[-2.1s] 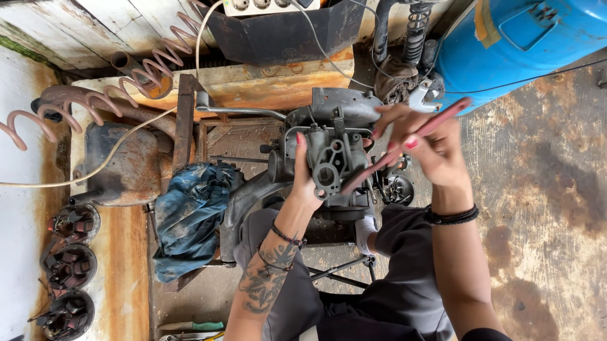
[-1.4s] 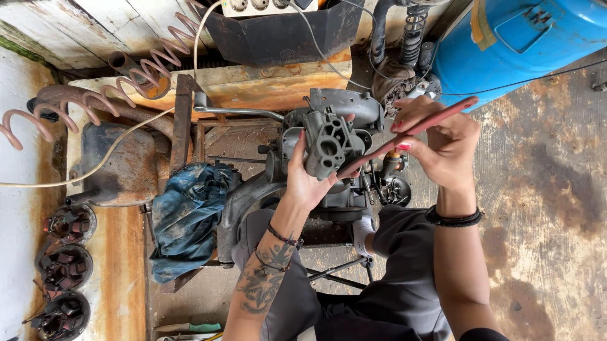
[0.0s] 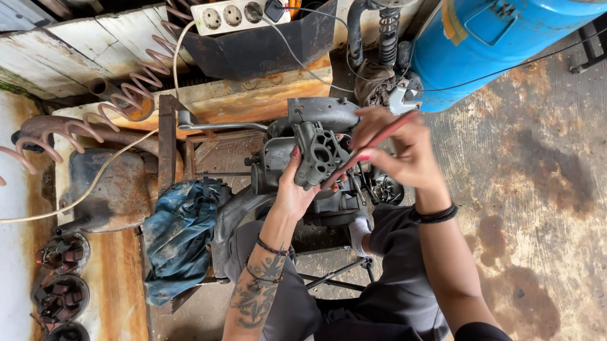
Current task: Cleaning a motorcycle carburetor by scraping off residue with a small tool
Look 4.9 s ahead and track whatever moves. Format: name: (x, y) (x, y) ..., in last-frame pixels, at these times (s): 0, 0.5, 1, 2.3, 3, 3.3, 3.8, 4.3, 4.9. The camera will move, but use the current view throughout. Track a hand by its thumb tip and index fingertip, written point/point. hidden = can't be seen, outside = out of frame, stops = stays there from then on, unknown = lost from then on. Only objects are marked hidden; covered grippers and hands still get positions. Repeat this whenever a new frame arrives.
grey metal carburetor: (321, 154) (313, 150) (322, 151) (308, 146) (308, 145) (305, 146) (323, 162) (323, 171) (307, 161)
long reddish-handled brush: (370, 149) (354, 154) (365, 139) (350, 159) (379, 146) (357, 154) (443, 94) (357, 126) (376, 103)
left hand: (295, 152)/(333, 154) (286, 149)/(324, 147) (296, 149)/(338, 148) (287, 149)/(321, 143) (290, 150)/(329, 144) (284, 149)/(326, 145) (311, 166)/(308, 151) (293, 162)/(312, 151) (270, 147)/(323, 128)
right hand: (357, 153)/(358, 152) (337, 165)/(342, 161) (361, 134)/(358, 139) (331, 163)/(334, 160) (363, 143)/(367, 142) (339, 155)/(344, 155) (470, 79)/(454, 87) (367, 104)/(359, 105) (388, 117)/(374, 102)

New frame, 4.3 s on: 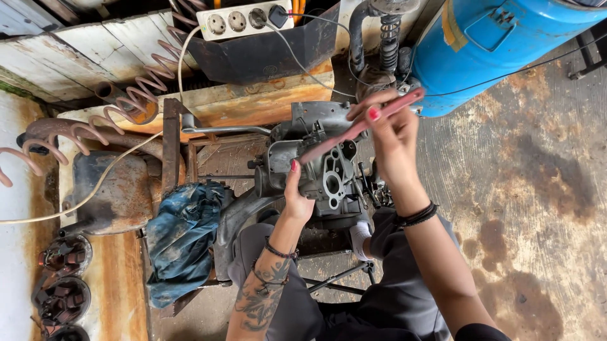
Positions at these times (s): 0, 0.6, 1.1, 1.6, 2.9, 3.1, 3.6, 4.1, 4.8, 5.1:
grey metal carburetor: (325, 172) (311, 162) (321, 136) (322, 141) (320, 139) (320, 144) (320, 145) (320, 143) (315, 145) (316, 139)
long reddish-handled brush: (360, 127) (380, 105) (396, 72) (360, 99) (367, 118) (355, 138) (375, 120) (374, 125) (372, 124) (375, 115)
left hand: (295, 164)/(314, 152) (274, 148)/(327, 130) (295, 110)/(334, 85) (291, 127)/(328, 97) (286, 120)/(325, 92) (289, 128)/(331, 99) (289, 129)/(334, 103) (289, 130)/(329, 102) (283, 135)/(323, 105) (295, 129)/(312, 100)
right hand: (371, 106)/(362, 107) (391, 119)/(377, 104) (384, 106)/(395, 53) (371, 87)/(354, 106) (356, 103)/(364, 117) (343, 119)/(353, 135) (369, 94)/(376, 113) (365, 104)/(374, 121) (365, 100)/(375, 119) (377, 90)/(389, 118)

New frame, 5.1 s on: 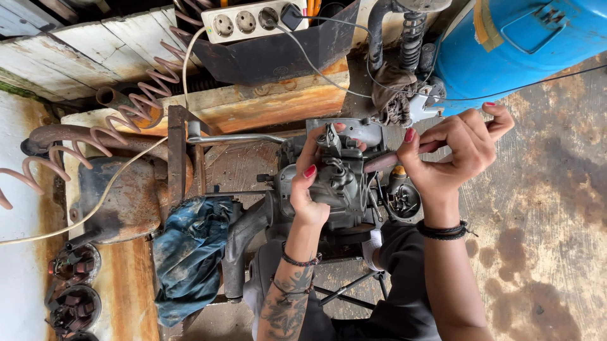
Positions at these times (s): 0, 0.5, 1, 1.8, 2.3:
long reddish-handled brush: (406, 153) (397, 162) (393, 160) (390, 154) (393, 167)
left hand: (313, 168)/(333, 131) (315, 168)/(348, 127) (302, 167)/(344, 128) (295, 161)/(332, 123) (299, 166)/(339, 127)
right hand: (411, 127)/(422, 156) (387, 137)/(393, 149) (387, 133)/(395, 152) (381, 130)/(393, 149) (394, 144)/(402, 156)

